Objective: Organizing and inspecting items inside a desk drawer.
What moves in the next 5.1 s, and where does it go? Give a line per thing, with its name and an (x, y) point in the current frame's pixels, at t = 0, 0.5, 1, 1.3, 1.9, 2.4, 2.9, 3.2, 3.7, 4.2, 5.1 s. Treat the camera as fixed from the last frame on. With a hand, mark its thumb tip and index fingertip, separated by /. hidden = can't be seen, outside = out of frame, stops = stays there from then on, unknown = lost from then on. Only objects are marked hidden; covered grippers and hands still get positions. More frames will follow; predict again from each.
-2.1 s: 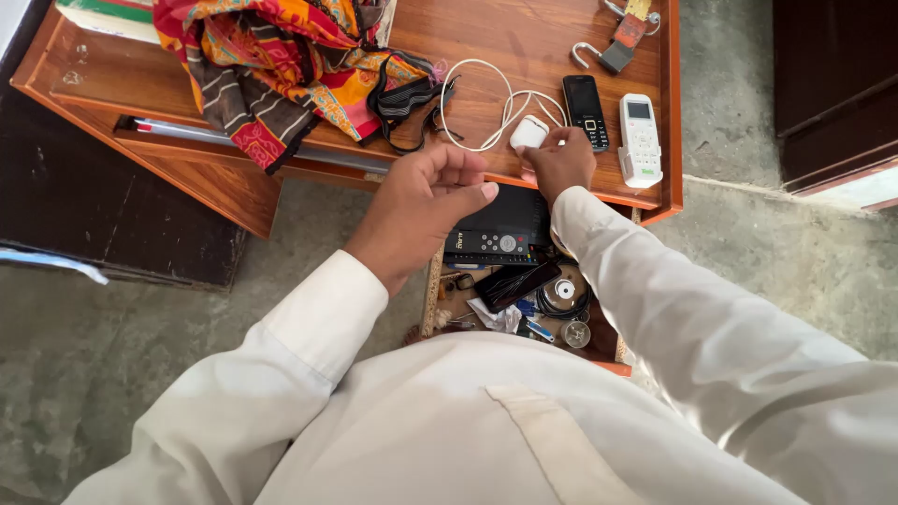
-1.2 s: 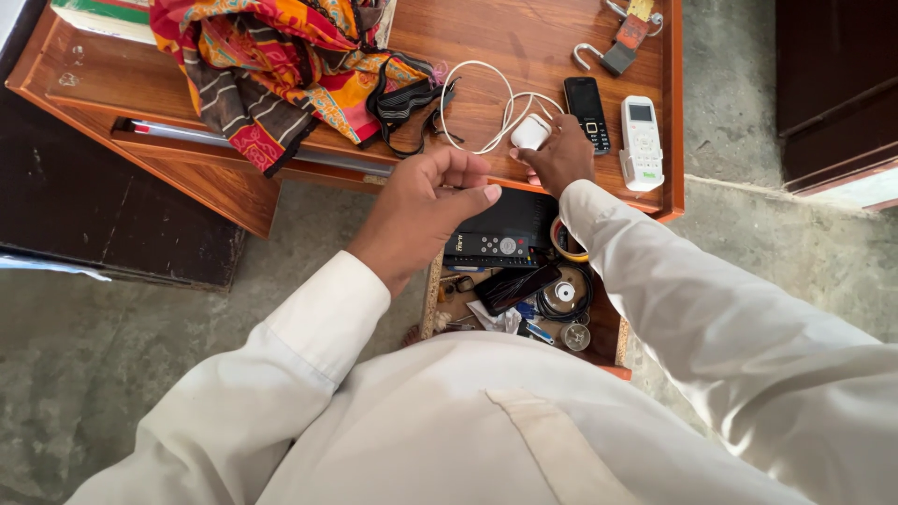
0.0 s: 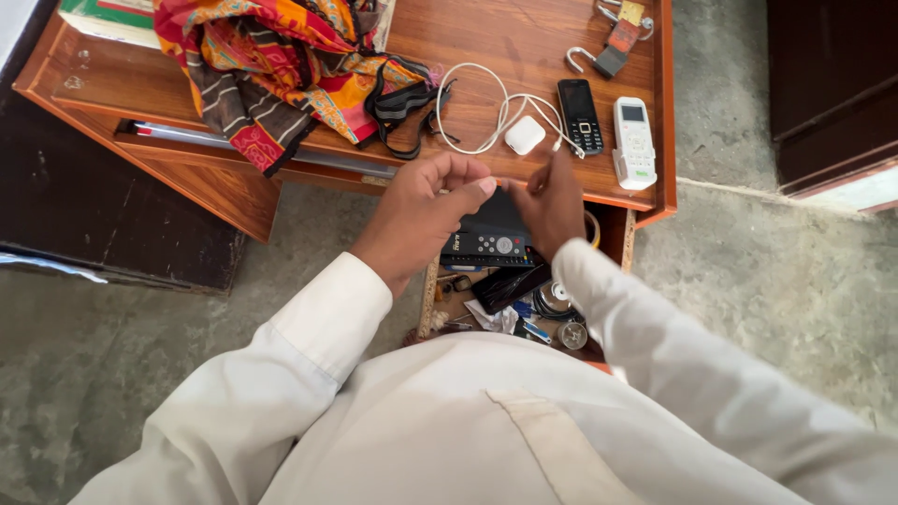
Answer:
blue smartphone with cracked screen: (511, 285) (511, 285) (511, 285) (511, 285) (511, 285) (511, 285) (511, 285) (511, 285) (511, 285) (511, 285) (530, 270)
left hand: (489, 186)/(488, 183) (470, 215)/(478, 237) (462, 315)/(456, 261) (448, 319)/(446, 283) (446, 327)/(448, 296) (446, 324)/(448, 293) (446, 324)/(447, 296) (447, 321)/(446, 297) stops
right hand: (505, 185)/(540, 158) (541, 280)/(529, 285) (526, 334)/(539, 325) (522, 327)/(535, 326) (529, 326)/(535, 322) (510, 346)/(530, 346) (521, 324)/(531, 321) (520, 325)/(530, 322) (522, 321)/(531, 322) (533, 285)/(536, 291) (532, 267)/(530, 274)

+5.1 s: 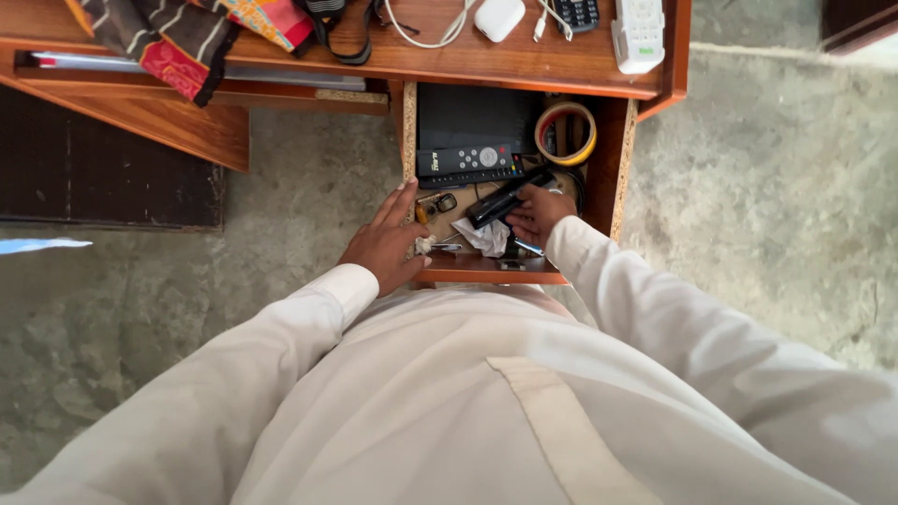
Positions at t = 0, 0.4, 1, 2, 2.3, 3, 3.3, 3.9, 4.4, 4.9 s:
blue smartphone with cracked screen: (508, 198) (535, 202) (596, 200) (550, 112) (556, 106) (591, 117) (598, 118) (568, 118) (521, 129) (513, 182)
left hand: (425, 262)/(424, 240) (427, 257)/(427, 236) (456, 210)/(443, 186) (512, 61)/(529, 37) (514, 61)/(527, 44) (542, 33)/(542, 37) (536, 31)/(536, 37) (595, 112)/outside (651, 158)/outside (548, 29)/(494, 38)
right hand: (522, 194)/(520, 202) (553, 202)/(553, 201) (612, 193)/(610, 182) (661, 44)/(511, 45) (647, 66)/(517, 49) (650, 81)/(537, 54) (665, 74)/(535, 52) (627, 73)/(533, 65) (616, 64)/(513, 50) (584, 75)/(461, 106)

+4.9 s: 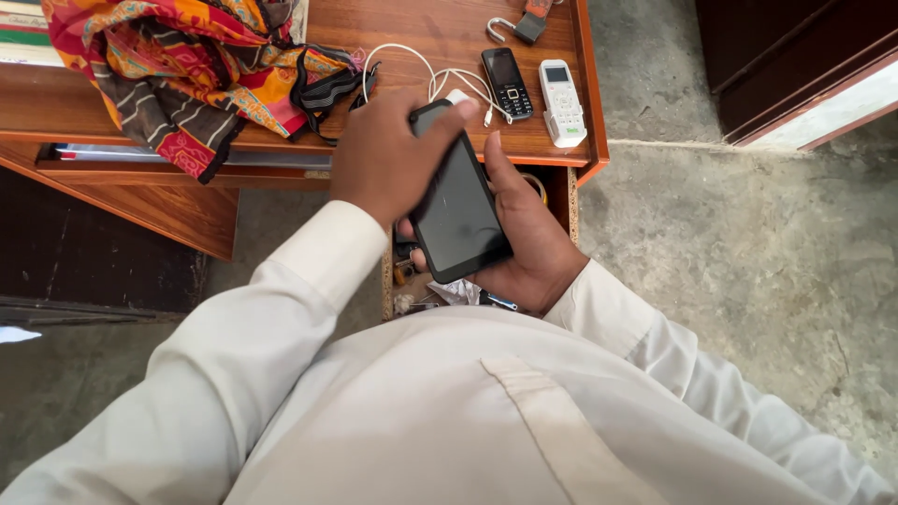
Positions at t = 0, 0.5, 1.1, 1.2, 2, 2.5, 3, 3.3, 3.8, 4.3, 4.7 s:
blue smartphone with cracked screen: (455, 192) (446, 195) (453, 171) (452, 171) (448, 168) (444, 179) (477, 166) (482, 168) (472, 164) (430, 170) (440, 174)
left hand: (471, 106)/(436, 117) (405, 101)/(446, 94) (375, 72)/(448, 68) (377, 77)/(446, 68) (374, 72)/(424, 89) (404, 83)/(431, 103) (399, 102)/(439, 94) (405, 117)/(437, 91) (401, 100)/(426, 85) (368, 98)/(396, 77) (380, 103)/(406, 82)
right hand: (499, 133)/(416, 161) (488, 156)/(409, 172) (495, 146)/(413, 140) (491, 147)/(409, 140) (456, 160)/(440, 175) (447, 164)/(422, 185) (517, 123)/(409, 155) (522, 127)/(410, 158) (509, 132)/(425, 142) (472, 151)/(399, 154) (480, 158)/(428, 162)

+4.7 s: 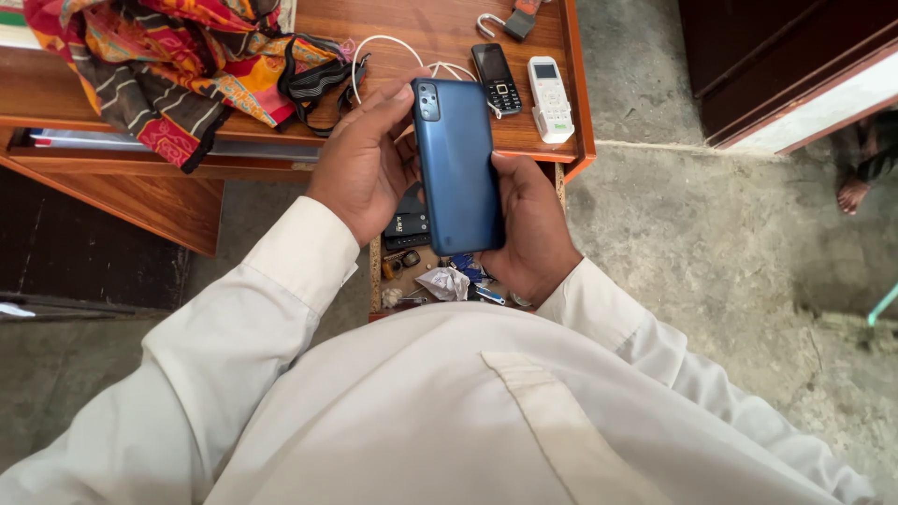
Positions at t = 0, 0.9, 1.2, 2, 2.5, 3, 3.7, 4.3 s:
blue smartphone with cracked screen: (457, 166) (481, 173) (475, 182) (473, 184) (480, 177) (468, 166) (469, 174) (472, 180)
left hand: (402, 93)/(426, 73) (442, 118)/(446, 112) (403, 95)/(440, 121) (377, 73)/(456, 103) (384, 82)/(463, 117) (381, 87)/(448, 104) (419, 124)/(435, 125) (400, 148)/(409, 141)
right hand: (498, 150)/(445, 153) (519, 129)/(426, 166) (507, 142)/(418, 173) (513, 164)/(436, 157) (510, 164)/(442, 152) (515, 149)/(443, 152) (509, 163)/(445, 161) (509, 164)/(449, 163)

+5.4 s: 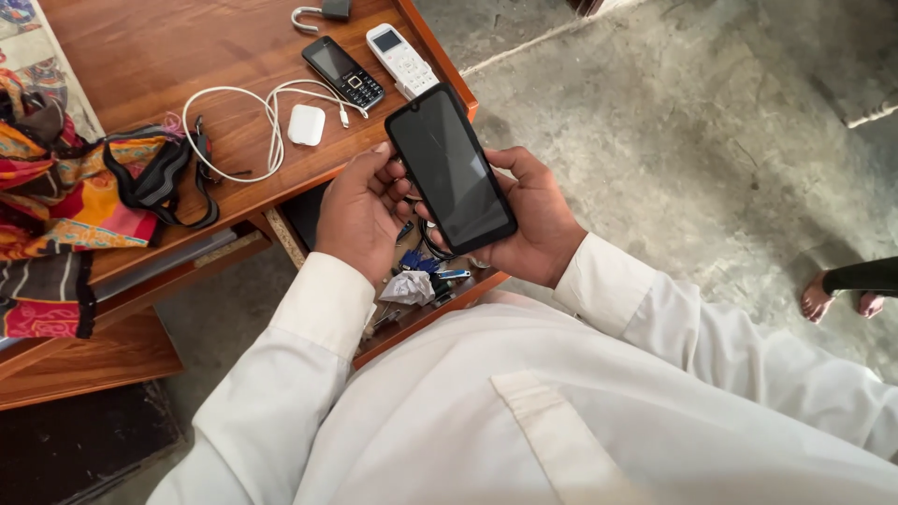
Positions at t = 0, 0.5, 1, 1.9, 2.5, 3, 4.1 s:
blue smartphone with cracked screen: (450, 168) (454, 166) (451, 171) (452, 165) (436, 184) (412, 200) (394, 209)
left hand: (378, 149)/(385, 156) (387, 149)/(390, 146) (373, 155)/(379, 154) (400, 159)/(405, 151) (381, 158)/(405, 157) (366, 174)/(380, 159) (356, 200)/(340, 169)
right hand: (489, 150)/(426, 166) (490, 141)/(431, 159) (480, 140)/(414, 168) (466, 123)/(423, 169) (439, 166)/(433, 184) (423, 199)/(409, 183) (422, 200)/(391, 183)

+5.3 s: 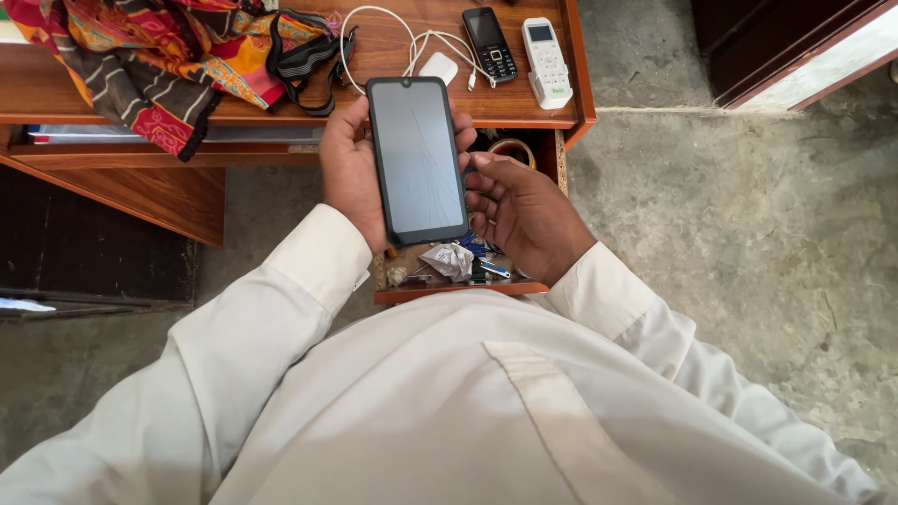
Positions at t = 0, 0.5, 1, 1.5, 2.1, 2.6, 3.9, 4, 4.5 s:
blue smartphone with cracked screen: (417, 160) (414, 155) (408, 150) (404, 151) (409, 151) (410, 151) (412, 149) (413, 147) (393, 137)
left hand: (361, 95)/(445, 97) (354, 85)/(450, 84) (346, 86)/(434, 83) (344, 89)/(432, 86) (348, 82)/(445, 88) (351, 83)/(444, 90) (356, 82)/(445, 83) (360, 84)/(442, 84) (330, 94)/(400, 83)
right hand: (482, 156)/(479, 164) (480, 157)/(479, 165) (482, 158)/(475, 165) (483, 159)/(474, 166) (483, 158)/(475, 167) (482, 158)/(473, 166) (479, 154)/(471, 162) (480, 151)/(472, 162) (452, 164)/(434, 161)

